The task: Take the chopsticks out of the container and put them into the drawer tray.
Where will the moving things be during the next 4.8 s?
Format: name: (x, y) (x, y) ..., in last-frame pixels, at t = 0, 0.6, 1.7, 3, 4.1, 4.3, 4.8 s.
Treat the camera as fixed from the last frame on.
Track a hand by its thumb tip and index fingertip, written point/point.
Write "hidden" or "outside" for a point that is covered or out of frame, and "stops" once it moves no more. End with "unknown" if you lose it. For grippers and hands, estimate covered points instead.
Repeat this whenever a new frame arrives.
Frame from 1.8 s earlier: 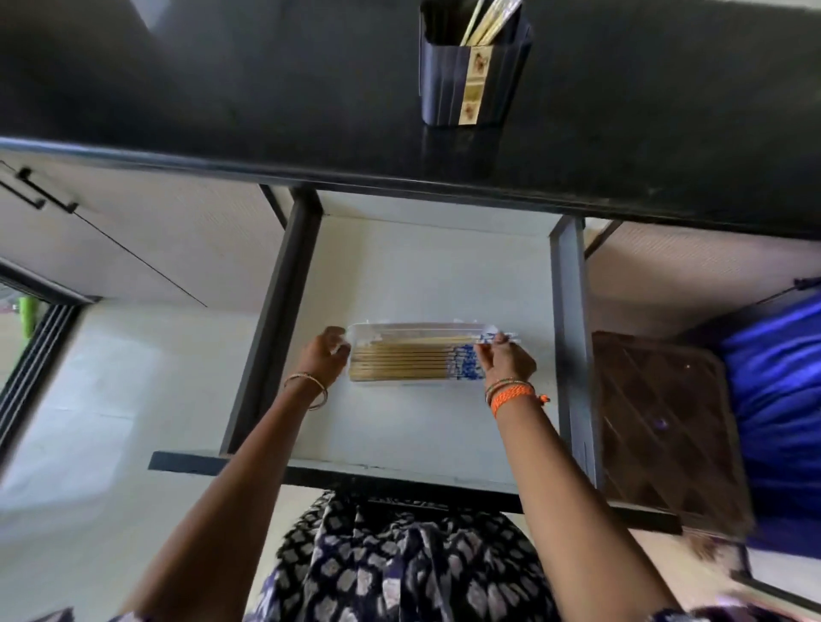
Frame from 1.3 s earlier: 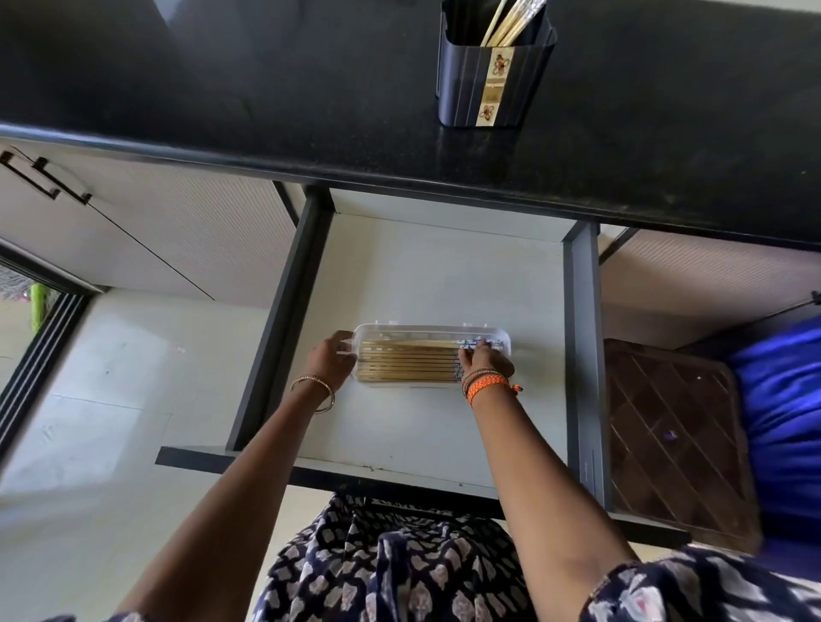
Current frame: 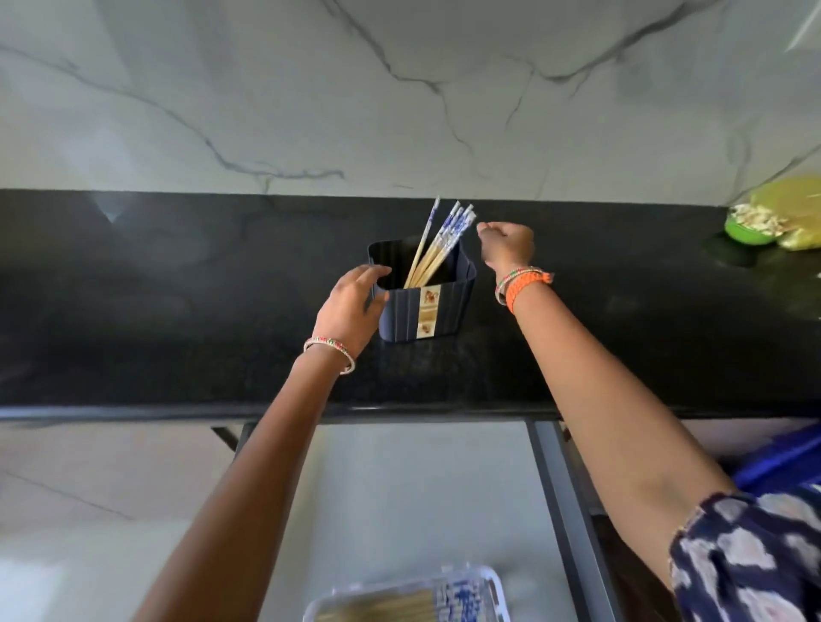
pair of blue-tipped wooden chopsticks: (445, 250) (457, 240) (406, 615) hidden hidden hidden hidden
pair of blue-tipped wooden chopsticks: hidden hidden hidden hidden (449, 248) (461, 235) (514, 272)
left hand: (383, 291)/(386, 267) (389, 292)/(393, 277) outside/(299, 621) (302, 616)/(301, 600) (367, 281)/(382, 275) (370, 280)/(385, 269) (381, 348)/(402, 330)
right hand: (481, 227)/(485, 244) (492, 195)/(490, 203) (478, 601)/(486, 606) (452, 518)/(441, 510) (460, 217)/(460, 226) (481, 198)/(477, 207) (589, 239)/(586, 241)

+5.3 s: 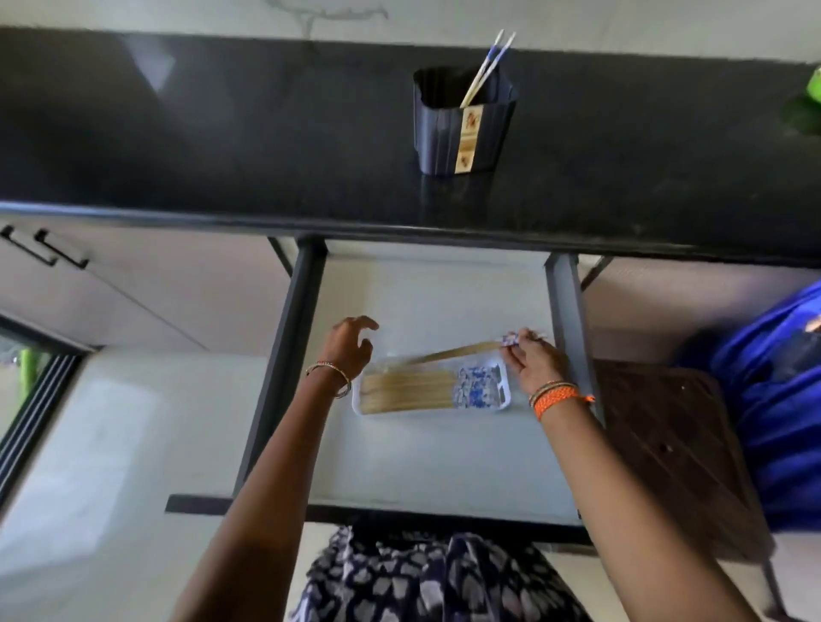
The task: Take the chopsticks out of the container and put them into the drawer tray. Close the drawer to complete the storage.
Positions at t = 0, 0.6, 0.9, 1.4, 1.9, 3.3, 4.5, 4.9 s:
clear plastic chopstick tray: (431, 386) (431, 386) (431, 386) (431, 386) (431, 386) (431, 386) (429, 412) (430, 423)
pair of blue-tipped wooden chopsticks: (462, 350) (422, 381) hidden hidden hidden hidden hidden hidden
pair of blue-tipped wooden chopsticks: (485, 73) (485, 73) (485, 73) (485, 73) (477, 77) (431, 381) hidden hidden
left hand: (363, 340)/(374, 327) (356, 372)/(366, 357) (371, 344)/(379, 327) (421, 100)/(432, 57) (425, 113)/(440, 85) (359, 386)/(349, 379) (355, 442)/(360, 438) (372, 509)/(381, 505)
right hand: (515, 333)/(518, 334) (478, 385)/(474, 372) (473, 331)/(474, 335) (509, 25)/(533, 25) (501, 14)/(504, 17) (502, 376)/(495, 376) (494, 438)/(481, 452) (457, 518)/(457, 511)

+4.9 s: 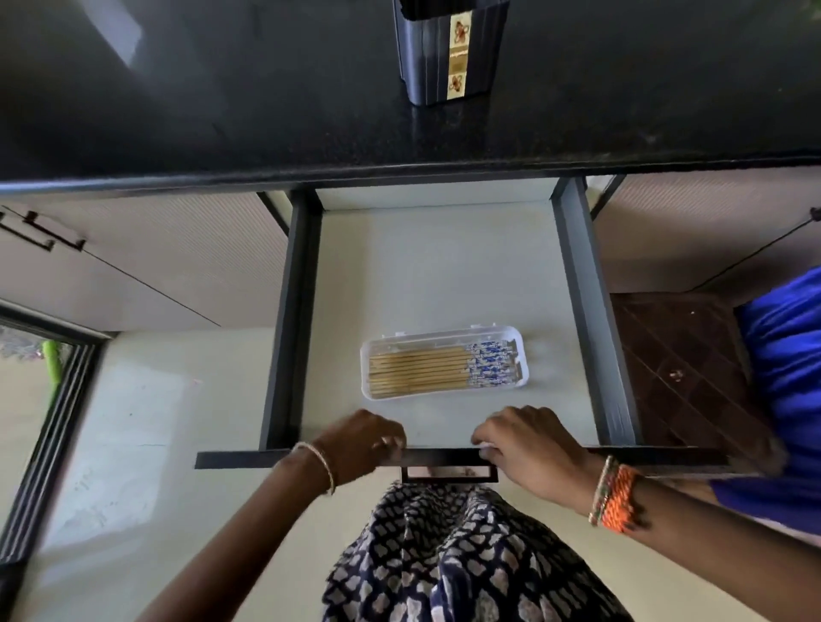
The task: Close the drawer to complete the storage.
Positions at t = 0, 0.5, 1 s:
grey drawer with dark rim: (443, 327) (438, 291) (436, 238)
clear plastic chopstick tray: (443, 363) (443, 336) (435, 203)
left hand: (393, 449)/(402, 446) (391, 409)/(403, 404) (392, 243)/(399, 239)
right hand: (478, 449)/(477, 444) (498, 405)/(488, 415) (486, 234)/(466, 234)

